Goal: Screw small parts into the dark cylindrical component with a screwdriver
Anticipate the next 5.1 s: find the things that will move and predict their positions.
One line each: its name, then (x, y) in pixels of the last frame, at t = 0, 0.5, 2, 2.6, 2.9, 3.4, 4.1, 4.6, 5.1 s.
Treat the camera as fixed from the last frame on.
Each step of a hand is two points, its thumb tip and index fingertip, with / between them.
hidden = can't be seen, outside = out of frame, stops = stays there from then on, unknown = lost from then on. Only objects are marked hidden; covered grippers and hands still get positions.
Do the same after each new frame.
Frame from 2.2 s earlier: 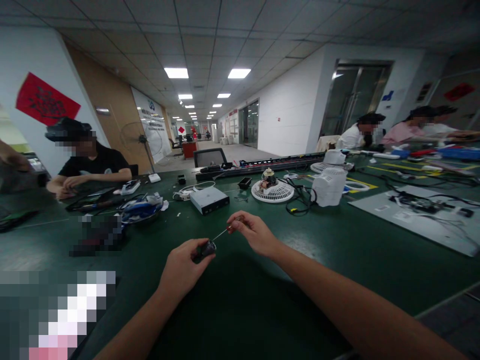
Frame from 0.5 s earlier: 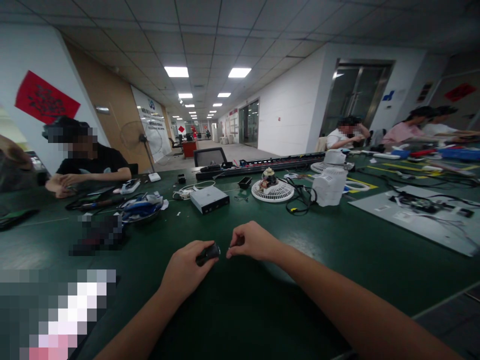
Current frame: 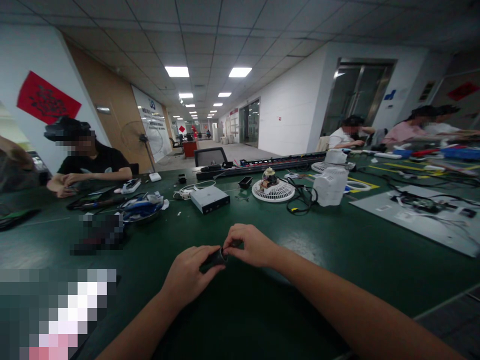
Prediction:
dark cylindrical component: (214, 260) (218, 264) (205, 245) (204, 245) (204, 248) (205, 246) (202, 247) (202, 249) (206, 251)
small red-handled screwdriver: (239, 243) (238, 246) (231, 227) (231, 227) (231, 230) (232, 230) (243, 226) (249, 228) (238, 232)
small round metal insert: (223, 253) (226, 260) (212, 242) (211, 242) (212, 244) (213, 244) hidden hidden hidden
left hand: (219, 268)/(221, 250) (219, 268)/(226, 256) (211, 252)/(210, 240) (210, 251)/(209, 239) (210, 253)/(211, 240) (209, 252)/(211, 239) (207, 250)/(208, 239) (207, 253)/(209, 242) (212, 254)/(213, 243)
right hand: (225, 253)/(225, 253) (230, 260)/(228, 254) (229, 229)/(229, 226) (232, 224)/(230, 226) (233, 222)/(231, 227) (232, 223)/(231, 227) (238, 217)/(239, 223) (240, 233)/(240, 228) (231, 235)/(224, 231)

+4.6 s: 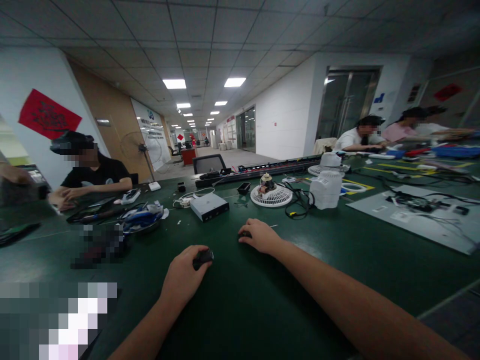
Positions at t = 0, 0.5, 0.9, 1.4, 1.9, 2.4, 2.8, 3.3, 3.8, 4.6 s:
dark cylindrical component: (203, 258) (207, 259) (209, 260) (213, 264) (219, 274) (212, 263) (213, 269) (205, 256) (208, 259) (209, 260)
small red-handled screwdriver: (249, 234) (238, 239) (234, 251) (234, 249) (235, 254) (232, 252) (232, 252) (241, 232) (231, 239) (231, 238)
small round metal insert: hidden hidden (217, 253) (219, 263) (218, 262) (218, 262) (219, 268) (210, 251) (214, 255) (216, 255)
left hand: (208, 261)/(209, 250) (213, 263)/(214, 251) (216, 265)/(217, 251) (217, 272)/(221, 258) (213, 277)/(226, 269) (216, 269)/(220, 256) (215, 272)/(224, 261) (209, 259)/(210, 245) (213, 264)/(215, 249) (214, 264)/(217, 248)
right hand: (241, 240)/(240, 235) (231, 243)/(224, 239) (222, 258)/(216, 253) (221, 263)/(224, 255) (225, 275)/(225, 262) (220, 266)/(218, 256) (222, 268)/(220, 256) (236, 224)/(234, 229) (230, 234)/(229, 238) (231, 232)/(229, 236)

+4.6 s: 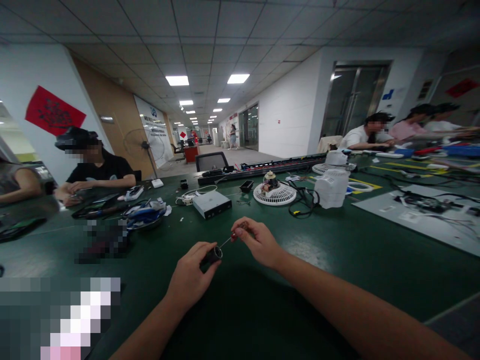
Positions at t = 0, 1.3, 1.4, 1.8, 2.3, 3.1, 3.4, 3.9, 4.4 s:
dark cylindrical component: (211, 257) (207, 259) (206, 257) (208, 259) (214, 263) (218, 266) (217, 262) (209, 253) (211, 255)
small red-handled screwdriver: (234, 236) (244, 227) (244, 230) (245, 242) (237, 251) (237, 248) (235, 249) (246, 223) (232, 235)
small round metal insert: (218, 253) (245, 252) (245, 252) (236, 256) (223, 261) (226, 266) (222, 261) (215, 250) (216, 253)
left hand: (217, 261)/(220, 246) (210, 261)/(215, 246) (209, 260)/(214, 246) (211, 262)/(217, 248) (221, 270)/(224, 253) (218, 272)/(226, 258) (218, 269)/(225, 256) (213, 258)/(211, 239) (214, 260)/(213, 240)
right hand: (234, 230)/(232, 233) (239, 230)/(233, 231) (239, 234)/(237, 235) (237, 256)/(238, 248) (225, 260)/(223, 259) (226, 266)/(229, 254) (224, 262)/(225, 255) (239, 223)/(233, 223) (233, 232)/(231, 233)

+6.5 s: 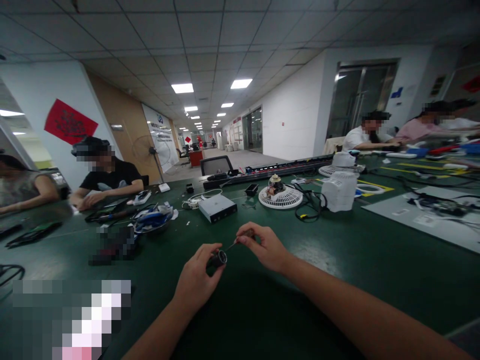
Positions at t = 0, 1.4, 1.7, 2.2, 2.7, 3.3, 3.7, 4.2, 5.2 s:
dark cylindrical component: (216, 261) (218, 264) (219, 263) (220, 261) (216, 261) (221, 256) (222, 260) (225, 265) (219, 261)
small red-handled screwdriver: (238, 241) (239, 242) (239, 241) (248, 235) (244, 258) (243, 252) (244, 253) (244, 257) (250, 245)
small round metal insert: (223, 257) (226, 258) (227, 259) (234, 264) (232, 259) (228, 251) (230, 256) (231, 264) (225, 259)
left hand: (220, 265)/(222, 247) (223, 267)/(225, 250) (222, 267)/(225, 250) (215, 268)/(227, 250) (216, 264)/(221, 246) (221, 263)/(225, 247) (223, 269)/(229, 248) (225, 273)/(233, 255) (220, 267)/(225, 246)
right hand: (239, 240)/(238, 239) (239, 237)/(239, 239) (239, 236)/(240, 240) (244, 235)/(238, 238) (237, 267)/(234, 261) (234, 256)/(229, 251) (234, 258)/(230, 261) (236, 268)/(235, 264) (241, 248)/(234, 244)

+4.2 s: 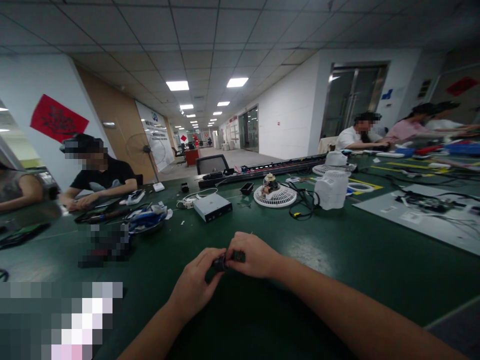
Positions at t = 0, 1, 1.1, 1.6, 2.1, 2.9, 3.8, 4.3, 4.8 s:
dark cylindrical component: (218, 264) (212, 259) (209, 259) (212, 259) (211, 259) (213, 262) stops
small red-handled screwdriver: (238, 255) (243, 244) (243, 240) (236, 240) (235, 238) (243, 239) (239, 260) (238, 253) (237, 254)
small round metal insert: (225, 262) (219, 257) (215, 254) (219, 256) (217, 256) (222, 255) hidden hidden (222, 257)
left hand: (218, 272)/(226, 253) (214, 266)/(219, 245) (212, 262)/(213, 241) (215, 266)/(216, 242) (214, 266)/(216, 242) (213, 270)/(219, 245) (211, 267)/(215, 243) (214, 269)/(218, 244) (218, 268)/(217, 239)
right hand: (229, 266)/(228, 263) (234, 246)/(228, 242) (238, 242)/(228, 238) (234, 233)/(233, 239) (233, 234)/(233, 239) (228, 243)/(230, 245) (233, 277)/(234, 266) (234, 259)/(222, 256) (231, 260)/(222, 259)

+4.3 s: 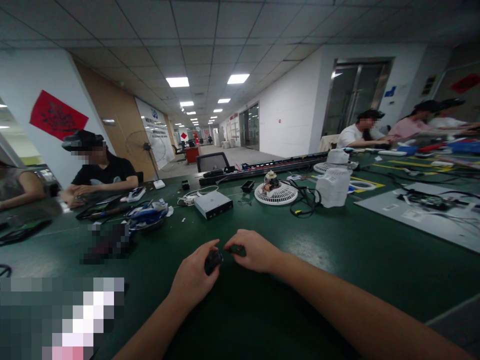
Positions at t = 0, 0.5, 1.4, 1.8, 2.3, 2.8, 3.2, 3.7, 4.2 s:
dark cylindrical component: (213, 260) (214, 261) (219, 262) (220, 266) (219, 263) (223, 261) (217, 253) (211, 253) (210, 254)
small red-handled screwdriver: (239, 250) (239, 251) (239, 249) (240, 248) (240, 250) (239, 247) (238, 241) (237, 233) (234, 236)
small round metal insert: hidden (223, 254) (225, 261) (226, 263) (225, 260) (223, 256) (221, 252) (216, 249) (216, 251)
left hand: (215, 265)/(219, 241) (219, 265)/(218, 236) (220, 271)/(225, 245) (219, 272)/(228, 252) (220, 269)/(227, 247) (219, 266)/(229, 250) (216, 262)/(218, 239) (213, 258)/(213, 234) (213, 260)/(214, 235)
right hand: (235, 256)/(223, 252) (232, 257)/(223, 255) (228, 260)/(228, 258) (227, 263)/(233, 256) (227, 265)/(228, 257) (225, 257)/(228, 256) (236, 241)/(228, 234) (240, 224)/(235, 232) (237, 229)/(233, 235)

